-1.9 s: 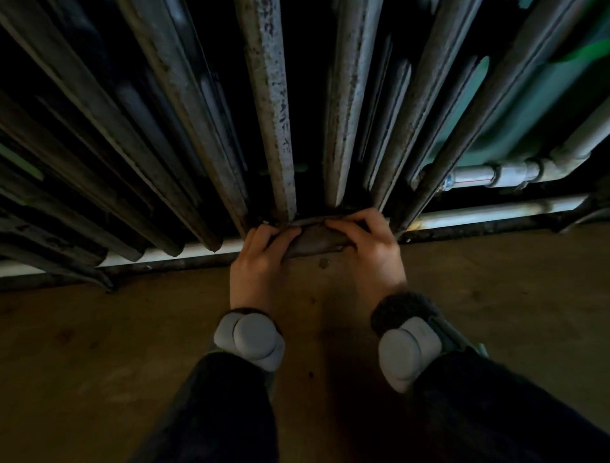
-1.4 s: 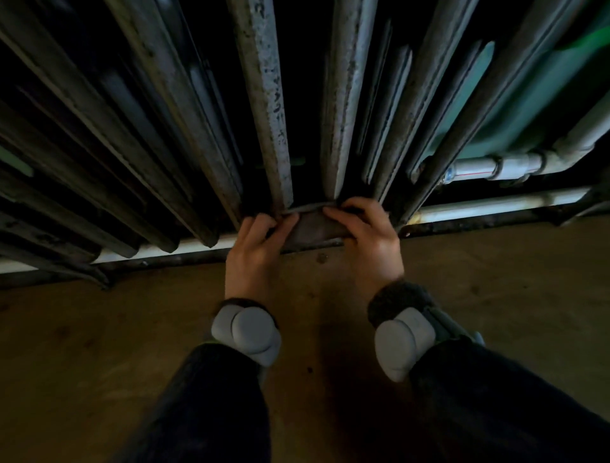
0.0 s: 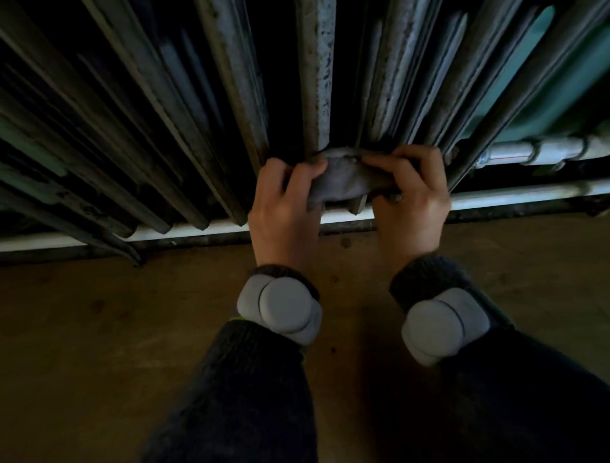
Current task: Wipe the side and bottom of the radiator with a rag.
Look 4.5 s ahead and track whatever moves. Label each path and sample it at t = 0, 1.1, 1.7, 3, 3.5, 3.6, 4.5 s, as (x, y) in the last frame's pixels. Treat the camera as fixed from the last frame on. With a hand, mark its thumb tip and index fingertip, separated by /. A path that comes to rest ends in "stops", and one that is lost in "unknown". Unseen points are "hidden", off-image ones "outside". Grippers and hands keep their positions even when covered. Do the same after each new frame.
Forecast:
gray cleaning rag: (347, 178) (300, 234) (293, 196) (298, 135) (302, 156) (298, 158) (300, 55)
left hand: (311, 181)/(313, 161) (271, 247)/(273, 236) (262, 201)/(258, 189) (255, 144)/(252, 112) (267, 184)/(264, 143) (266, 181)/(260, 146) (235, 32)/(251, 32)
right hand: (384, 182)/(372, 156) (325, 243)/(316, 223) (319, 201)/(316, 178) (326, 149)/(325, 117) (320, 178)/(319, 128) (324, 203)/(319, 141) (305, 25)/outside

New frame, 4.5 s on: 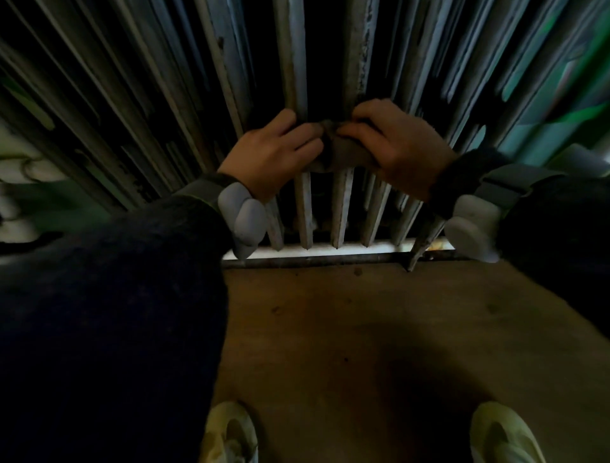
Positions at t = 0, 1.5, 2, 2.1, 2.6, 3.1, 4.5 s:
gray cleaning rag: (338, 150) (340, 102) outside outside (346, 41) outside outside
left hand: (306, 139)/(315, 140) (302, 96)/(321, 94) outside outside (301, 41)/(324, 41) outside outside
right hand: (343, 137)/(342, 121) (365, 103)/(355, 81) outside outside (364, 20)/(357, 23) outside outside

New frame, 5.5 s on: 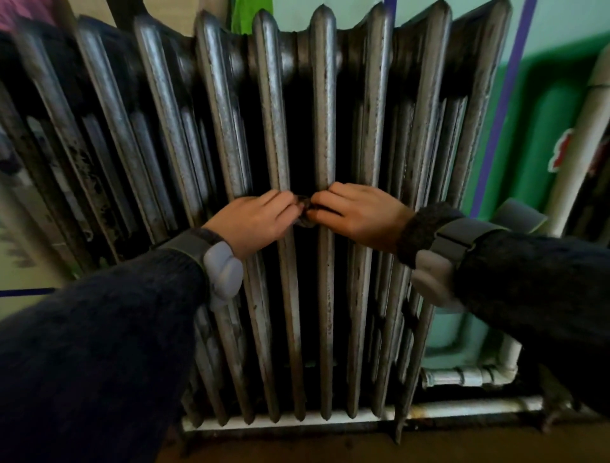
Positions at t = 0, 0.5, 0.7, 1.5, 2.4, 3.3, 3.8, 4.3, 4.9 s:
gray cleaning rag: (305, 212) (302, 137) (304, 182) (295, 78) (298, 34) (300, 103) (274, 105) (245, 57) (241, 84)
left hand: (300, 211)/(299, 208) (291, 145)/(290, 133) (293, 188)/(300, 172) (281, 78)/(280, 66) (274, 33)/(280, 20) (288, 115)/(289, 103) (258, 117)/(261, 75) (227, 66)/(226, 32) (219, 82)/(226, 52)
right hand: (321, 208)/(312, 205) (321, 144)/(314, 136) (316, 180)/(312, 177) (318, 83)/(310, 74) (321, 30)/(308, 33) (325, 96)/(308, 90) (291, 119)/(280, 87) (269, 67)/(250, 47) (260, 81)/(247, 65)

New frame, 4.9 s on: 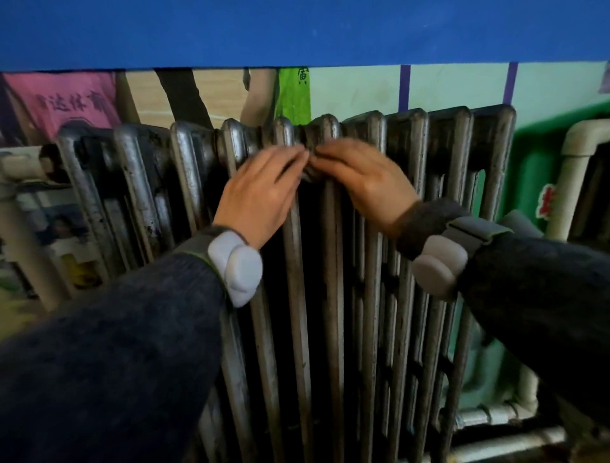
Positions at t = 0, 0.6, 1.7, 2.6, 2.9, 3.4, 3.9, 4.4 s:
gray cleaning rag: (311, 169) (304, 196) (308, 234) (317, 243) (316, 235) (317, 278) (318, 237) (315, 276)
left hand: (294, 169)/(298, 145) (277, 219)/(304, 192) (294, 253)/(305, 234) (280, 268)/(310, 245) (281, 257)/(308, 236) (300, 298)/(310, 282) (307, 253)/(308, 239) (302, 294)/(308, 281)
right hand: (329, 167)/(315, 153) (325, 204)/(314, 196) (329, 241)/(318, 234) (339, 252)/(323, 241) (343, 238)/(327, 227) (336, 278)/(323, 270) (341, 241)/(329, 227) (336, 276)/(325, 269)

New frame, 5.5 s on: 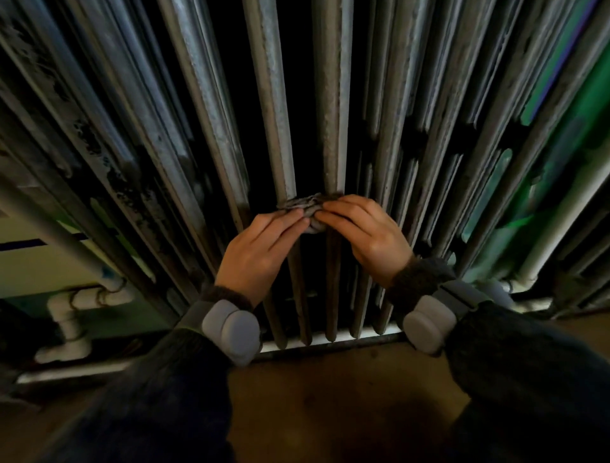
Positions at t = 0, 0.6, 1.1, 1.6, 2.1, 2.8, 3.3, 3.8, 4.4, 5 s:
gray cleaning rag: (308, 209) (311, 200) (315, 209) (312, 239) (307, 205) (318, 226) (315, 244) (319, 260) (315, 232) (312, 231)
left hand: (287, 234)/(304, 210) (292, 220)/(300, 204) (298, 232)/(304, 216) (301, 258)/(307, 249) (294, 226)/(298, 212) (307, 245)/(312, 237) (302, 260)/(310, 255) (302, 276)/(313, 272) (296, 249)/(313, 237) (296, 245)/(309, 239)
right hand: (340, 211)/(322, 201) (341, 209)/(324, 198) (337, 223)/(325, 207) (334, 249)/(322, 237) (331, 217)/(321, 205) (332, 235)/(327, 229) (334, 251)/(326, 244) (335, 276)/(327, 266) (334, 242)/(326, 236) (334, 243)/(325, 237)

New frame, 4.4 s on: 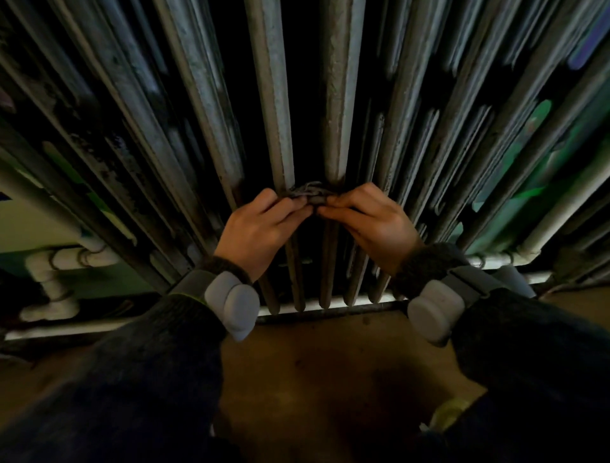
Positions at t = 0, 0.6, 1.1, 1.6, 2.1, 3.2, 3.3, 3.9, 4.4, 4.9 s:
gray cleaning rag: (312, 194) (309, 192) (311, 193) (314, 240) (314, 261) (312, 265) (311, 259) (312, 289) (313, 282) (313, 310)
left hand: (290, 213)/(309, 199) (290, 208)/(304, 201) (294, 212)/(307, 201) (299, 257)/(306, 249) (300, 276)/(306, 266) (300, 280)/(302, 272) (300, 273)/(302, 265) (305, 300)/(306, 297) (306, 296)/(308, 291) (304, 326)/(307, 321)
right hand: (333, 206)/(324, 199) (333, 207)/(323, 200) (341, 205)/(327, 198) (333, 253)/(325, 242) (332, 273)/(325, 263) (324, 274)/(320, 268) (328, 267)/(322, 261) (323, 294)/(319, 292) (327, 288)/(321, 285) (327, 322)/(320, 313)

